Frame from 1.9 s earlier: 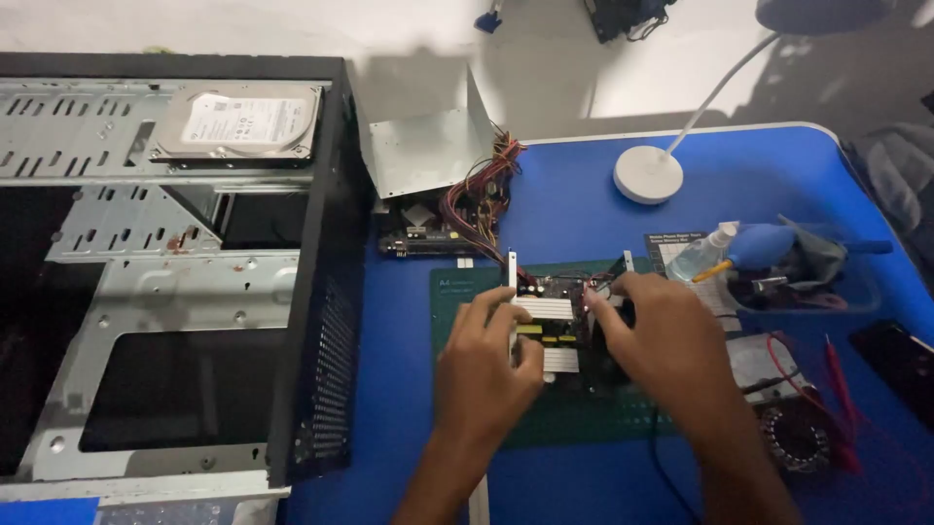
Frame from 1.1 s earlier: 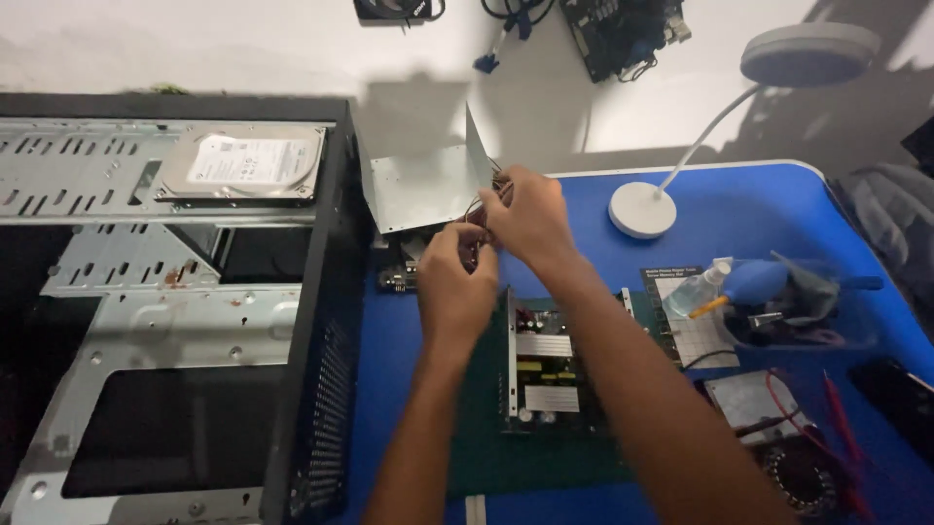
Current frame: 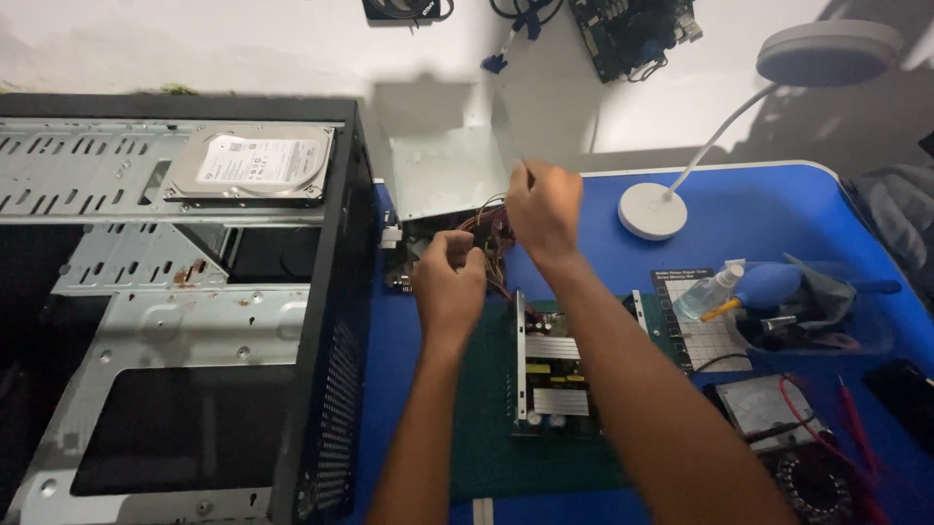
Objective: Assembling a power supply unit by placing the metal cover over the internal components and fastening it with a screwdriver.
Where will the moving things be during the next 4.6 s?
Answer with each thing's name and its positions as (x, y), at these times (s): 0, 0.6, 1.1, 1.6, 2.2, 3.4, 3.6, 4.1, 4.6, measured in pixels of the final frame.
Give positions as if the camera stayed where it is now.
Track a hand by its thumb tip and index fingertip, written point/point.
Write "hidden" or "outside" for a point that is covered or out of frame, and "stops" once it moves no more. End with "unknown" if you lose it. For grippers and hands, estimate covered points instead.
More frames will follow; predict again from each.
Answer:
silver metal power supply cover: (450, 168) (494, 160) (580, 244) (613, 268) (652, 258) (634, 312) (630, 323) (636, 318) (671, 306)
bundle of colored power supply wires: (489, 241) (486, 251) (511, 219) stops
left hand: (477, 256)/(473, 240) (481, 259)/(450, 238) (465, 310)/(480, 264) (527, 299)/(507, 257) (544, 348)/(524, 229) (530, 362)/(522, 251) (517, 341)/(522, 255) (542, 344)/(525, 251) (603, 375)/(560, 243)
right hand: (524, 167)/(521, 191) (593, 177)/(571, 213) (701, 286)/(690, 319) (707, 318)/(719, 358) (784, 250)/(673, 225) (740, 357)/(702, 312) (727, 358)/(701, 323) (726, 345)/(698, 312) (760, 280)/(710, 239)

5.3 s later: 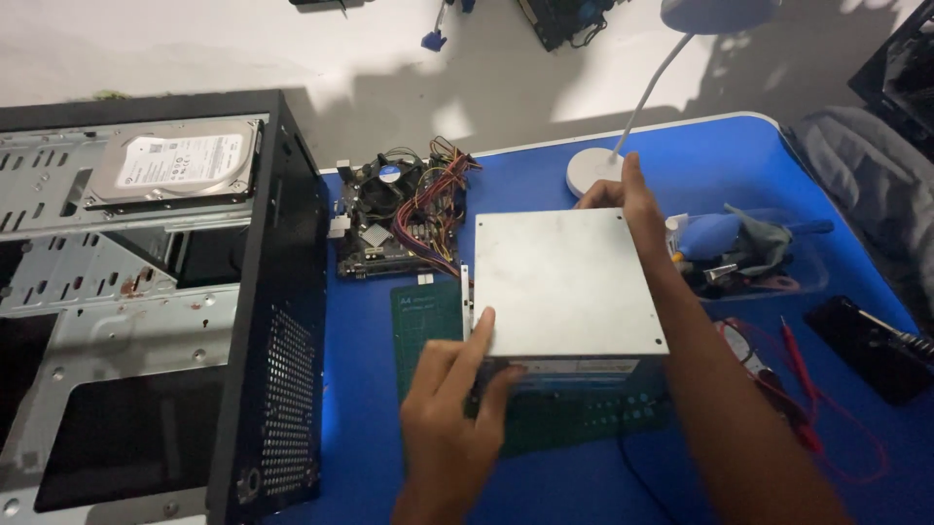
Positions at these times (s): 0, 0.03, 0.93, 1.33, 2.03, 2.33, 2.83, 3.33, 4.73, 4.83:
silver metal power supply cover: (565, 287) (565, 286) (546, 297) (546, 293) (543, 305) (544, 297) (548, 296) (544, 301) (509, 347) (513, 345)
left hand: (518, 367)/(484, 311) (518, 369)/(485, 315) (499, 377)/(493, 334) (500, 374)/(496, 335) (501, 382)/(501, 344) (500, 377)/(498, 347) (501, 378)/(499, 348) (497, 379)/(495, 352) (420, 364)/(391, 315) (419, 358)/(395, 306)
right hand: (630, 152)/(583, 216) (628, 150)/(582, 217) (614, 170)/(570, 232) (612, 165)/(571, 227) (568, 198)/(563, 238) (564, 183)/(563, 224) (565, 173)/(570, 221) (583, 212)/(566, 235) (584, 321)/(589, 326) (588, 331)/(595, 331)

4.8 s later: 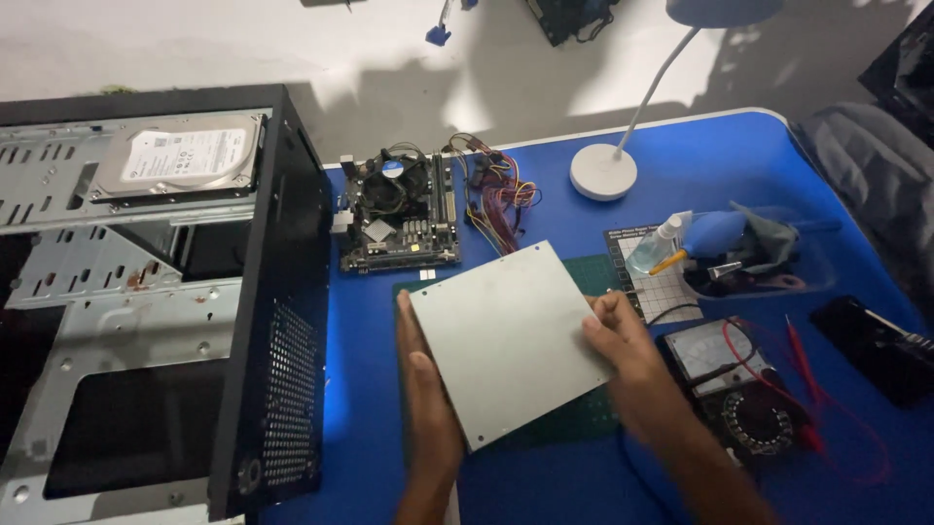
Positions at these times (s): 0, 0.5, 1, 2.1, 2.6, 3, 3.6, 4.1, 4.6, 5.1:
silver metal power supply cover: (511, 341) (523, 300) (525, 284) (518, 301) stops
left hand: (416, 353)/(394, 301) (428, 283)/(436, 239) (421, 269)/(441, 221) (432, 287)/(438, 248) (438, 296)/(440, 256) (464, 309)/(445, 257) (465, 310)/(442, 258) (464, 311)/(444, 252) (468, 309)/(441, 251) (477, 311)/(448, 252)
right hand: (587, 327)/(594, 328) (589, 317)/(597, 314) (619, 294)/(618, 293) (574, 302)/(581, 302) (563, 305)/(569, 297) (560, 307)/(570, 271) (557, 308)/(570, 268) (553, 297)/(570, 261) (594, 264)/(592, 243) (569, 276)/(569, 244)

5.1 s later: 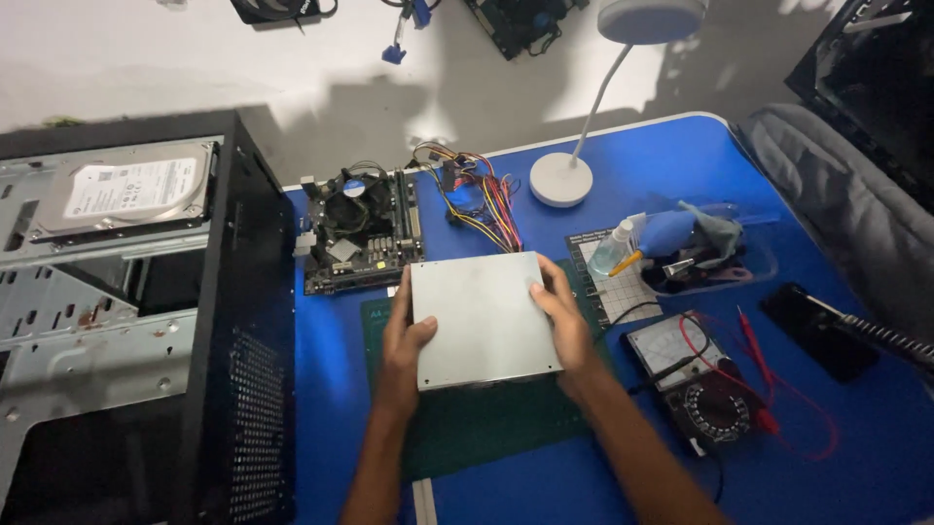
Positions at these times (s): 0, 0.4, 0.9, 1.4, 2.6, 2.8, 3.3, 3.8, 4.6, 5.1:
left hand: (439, 327)/(410, 268) (450, 325)/(414, 256) (541, 379)/(548, 330) (548, 382)/(546, 334) (539, 365)/(535, 321) (539, 367)/(535, 320) (542, 366)/(535, 319) (538, 367)/(536, 321) (545, 355)/(542, 358) (545, 356)/(539, 358)
right hand: (529, 285)/(528, 253) (535, 285)/(533, 256) (546, 276)/(534, 254) (611, 307)/(603, 309) (545, 347)/(541, 349) (542, 346)/(537, 349) (549, 345)/(544, 347) (546, 348)/(546, 350) (558, 349)/(544, 351) (568, 337)/(557, 338)

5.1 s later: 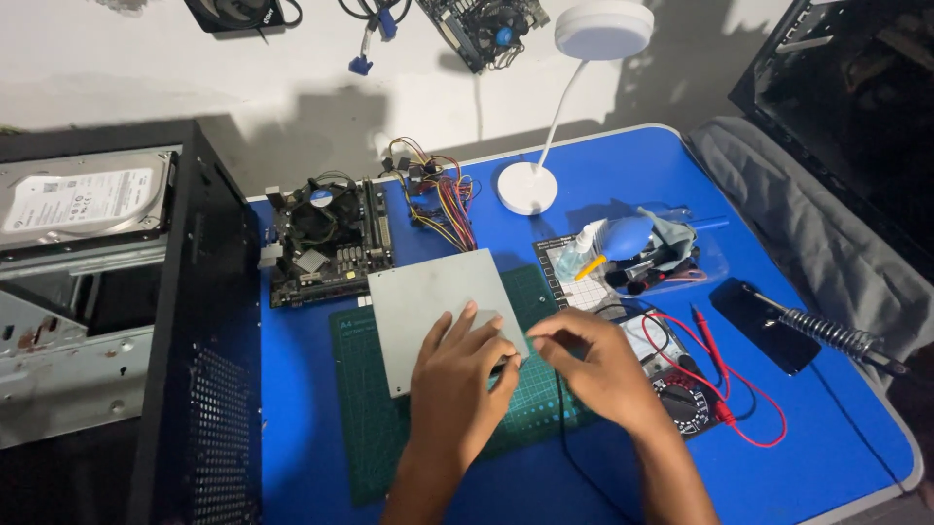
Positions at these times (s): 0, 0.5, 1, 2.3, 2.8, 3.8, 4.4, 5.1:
black and white screwdriver: hidden hidden hidden hidden hidden (624, 271) (572, 319) (535, 318)
grey cleaning cloth: (670, 235) (670, 235) (670, 235) (671, 237) (693, 241) (677, 247) stops
left hand: (513, 359)/(508, 362) (513, 359)/(510, 360) (509, 358)/(507, 363) (511, 356)/(508, 362) (510, 357)/(508, 362) (512, 357)/(512, 354) (508, 357)/(506, 357) (513, 363)/(510, 336)
right hand: (535, 340)/(524, 341) (623, 284)/(624, 300) (606, 268)/(605, 261) (622, 272)/(611, 280) (655, 276)/(643, 254) (663, 256)/(653, 247) (589, 273)/(589, 277) (585, 262)/(581, 264)

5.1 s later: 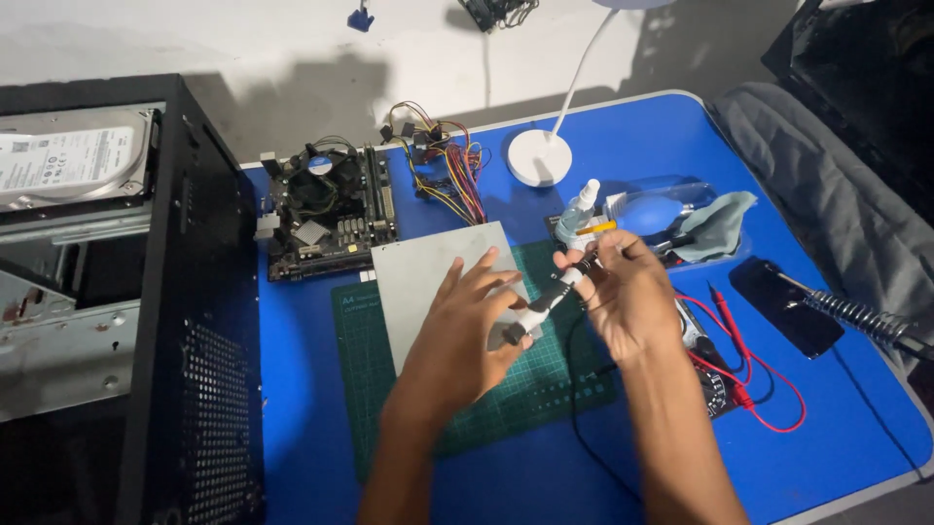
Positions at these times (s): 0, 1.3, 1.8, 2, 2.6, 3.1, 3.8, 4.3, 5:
black and white screwdriver: (550, 296) (547, 244) (554, 256) (549, 261) (552, 269) (546, 266) (553, 275) (559, 278) (558, 269)
left hand: (528, 344)/(526, 316) (524, 338)/(527, 333) (526, 341)/(526, 338) (523, 341)/(524, 338) (525, 334)/(525, 337) (528, 336)/(528, 335) (527, 337)/(528, 336) (520, 330)/(527, 334) (513, 361)/(522, 297)
right hand: (606, 237)/(602, 239) (533, 285)/(515, 269) (531, 296)/(515, 285) (530, 301)/(505, 282) (545, 304)/(518, 279) (558, 276)/(524, 238) (559, 268)/(540, 240) (565, 269)/(541, 255) (549, 265)/(540, 214)

